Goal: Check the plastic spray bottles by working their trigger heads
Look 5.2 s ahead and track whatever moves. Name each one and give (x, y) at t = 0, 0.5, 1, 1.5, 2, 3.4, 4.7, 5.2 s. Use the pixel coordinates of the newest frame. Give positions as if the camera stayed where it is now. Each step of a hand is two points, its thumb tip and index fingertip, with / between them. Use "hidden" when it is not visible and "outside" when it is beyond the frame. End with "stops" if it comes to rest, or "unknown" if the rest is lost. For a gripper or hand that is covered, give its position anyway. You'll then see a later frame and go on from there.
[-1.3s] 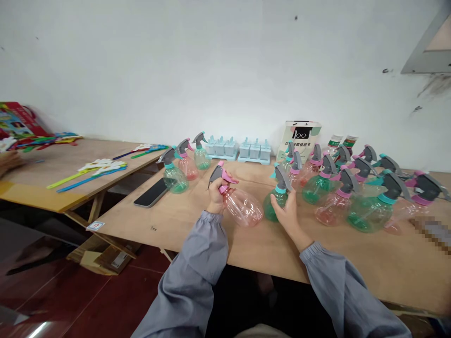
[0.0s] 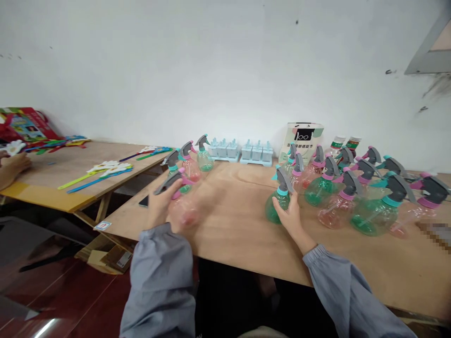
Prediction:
pink spray bottle: (181, 205) (160, 197) stops
green spray bottle with teal collar: (278, 202) (278, 202) (275, 202) (259, 207) (247, 213) (244, 212) (222, 188) (223, 160)
pink spray bottle: (297, 177) (297, 177) (297, 177) (297, 177) (297, 182) (280, 190) (280, 191) (275, 192)
left hand: (185, 181)/(180, 179) (160, 168)/(151, 171) unknown
right hand: (274, 198)/(283, 186) (274, 198)/(284, 186) (270, 200)/(278, 186) (260, 212)/(266, 192) (285, 187)/(304, 178) (272, 197)/(287, 185) (271, 198)/(284, 186) (267, 200)/(281, 187)

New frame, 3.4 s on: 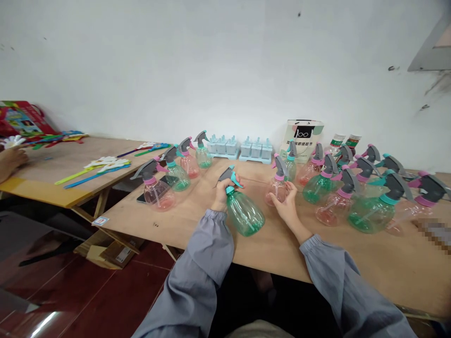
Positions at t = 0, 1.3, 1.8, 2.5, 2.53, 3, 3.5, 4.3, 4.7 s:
green spray bottle with teal collar: (242, 208) (220, 185) (222, 157) stops
pink spray bottle: (278, 187) (278, 188) (273, 189) (251, 191) (250, 191) (241, 194) (236, 197) (235, 201) (232, 199)
pale green spray bottle with teal collar: (290, 165) (290, 165) (290, 165) (290, 165) (290, 165) (288, 163) (274, 182) (272, 187) (271, 187)
left hand: (235, 183)/(239, 180) (223, 191)/(213, 177) (227, 161)/(217, 153) (261, 179)/(254, 166) (258, 177)/(253, 166) (240, 177)/(240, 173) (233, 178)/(235, 174) (230, 166)/(233, 174) unknown
right hand: (271, 194)/(286, 182) (269, 194)/(283, 183) (265, 197)/(279, 184) (247, 203)/(258, 185) (249, 201)/(259, 185) (276, 172)/(296, 167) (269, 192)/(285, 180) (269, 198)/(284, 184) (269, 199)/(283, 185)

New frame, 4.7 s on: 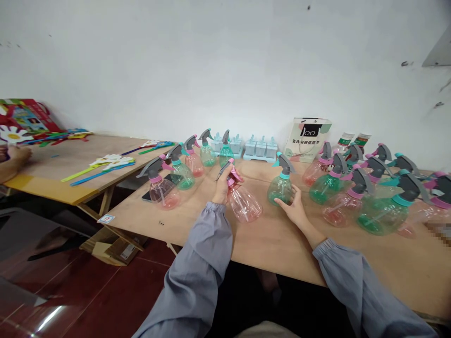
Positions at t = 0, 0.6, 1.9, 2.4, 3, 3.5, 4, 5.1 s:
pink spray bottle: (240, 198) (234, 195) hidden (220, 162) stops
pale green spray bottle with teal collar: (281, 187) (280, 187) (279, 187) (268, 196) (257, 200) (255, 199) (255, 201) hidden
pink spray bottle: (346, 204) (346, 204) (346, 204) (346, 204) (329, 195) (282, 186) stops
right hand: (275, 198)/(289, 184) (274, 199)/(288, 185) (272, 199)/(285, 185) (260, 211)/(270, 189) (323, 187)/(334, 178) (277, 183)/(283, 175) (276, 186)/(283, 177) (275, 189)/(280, 180)

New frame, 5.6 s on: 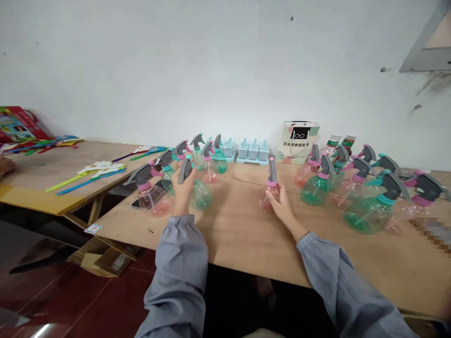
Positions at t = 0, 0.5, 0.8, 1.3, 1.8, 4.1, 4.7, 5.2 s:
pale green spray bottle with teal collar: (199, 192) (196, 182) stops
pink spray bottle: (271, 192) (270, 192) (270, 193) (255, 199) (244, 202) (238, 203) (180, 199) (178, 197)
green spray bottle with pink collar: (316, 186) (316, 186) (316, 186) (316, 186) (306, 185) (273, 191) (273, 191) (266, 196)
left hand: (198, 168)/(196, 168) (199, 162)/(196, 164) (194, 165)/(168, 157) (268, 185)/(261, 172) (240, 179)/(242, 171) (234, 183)/(230, 183) (180, 176)/(176, 178) (245, 192)/(232, 177)
right hand: (266, 192)/(272, 183) (267, 192)/(272, 183) (267, 192)/(272, 183) (257, 205)/(258, 189) (297, 185)/(314, 178) (267, 196)/(278, 181) (266, 196)/(278, 181) (260, 202)/(270, 184)

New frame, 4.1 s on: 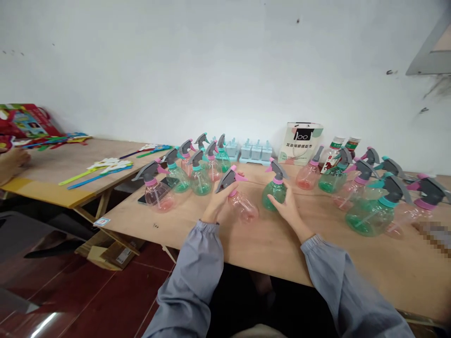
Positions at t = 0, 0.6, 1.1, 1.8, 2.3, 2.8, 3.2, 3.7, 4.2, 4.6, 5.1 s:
pink spray bottle: (240, 201) (184, 196) stops
green spray bottle with pink collar: (275, 191) (274, 191) (268, 195) (244, 201) (248, 206) (248, 211) (246, 209) (246, 206) (240, 200) (235, 198) (235, 178)
pink spray bottle: (309, 173) (309, 173) (309, 173) (310, 171) (293, 187) (286, 190) (285, 190) (282, 190) (282, 191) (285, 192) (287, 193)
left hand: (237, 182)/(233, 181) (184, 173)/(181, 175) (247, 190)/(235, 176) (245, 180)/(245, 174) (244, 184)/(244, 180) (240, 187)/(241, 182) (238, 186)/(239, 180) (235, 184)/(238, 175) (237, 181)/(239, 175) (246, 179)/(236, 162) (240, 183)/(229, 175)
right hand: (269, 195)/(280, 181) (268, 195)/(280, 181) (261, 201)/(272, 184) (297, 171)/(318, 165) (286, 191)/(303, 181) (278, 197)/(294, 184) (278, 197)/(293, 184) (276, 198)/(290, 185) (274, 200)/(288, 185) (274, 200)/(287, 185) (271, 202)/(284, 186)

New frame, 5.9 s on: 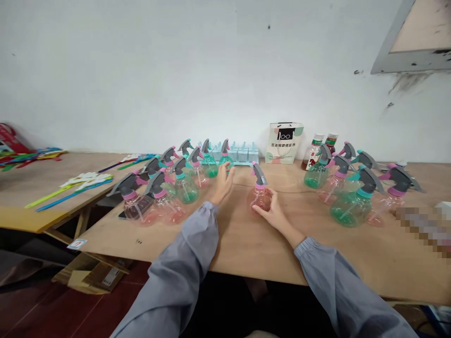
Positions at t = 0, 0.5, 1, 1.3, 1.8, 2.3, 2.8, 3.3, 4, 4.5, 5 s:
pink spray bottle: (260, 195) (242, 202) (235, 209) (234, 210) (233, 208) (230, 211) (228, 207) (218, 194) (218, 171) stops
green spray bottle with teal collar: (353, 203) (353, 203) (304, 198) (280, 196) (274, 194) (273, 194) (273, 194) (273, 195) (272, 195) (263, 199) (239, 206)
left hand: (236, 168)/(232, 162) (248, 181)/(244, 174) (230, 184)/(231, 178) (228, 186)/(232, 179) (227, 186)/(230, 180) (224, 187)/(228, 183) (224, 186)/(227, 184) (227, 183)/(220, 182) (230, 175)/(211, 169) (270, 192)/(251, 171) (239, 183)/(239, 172)

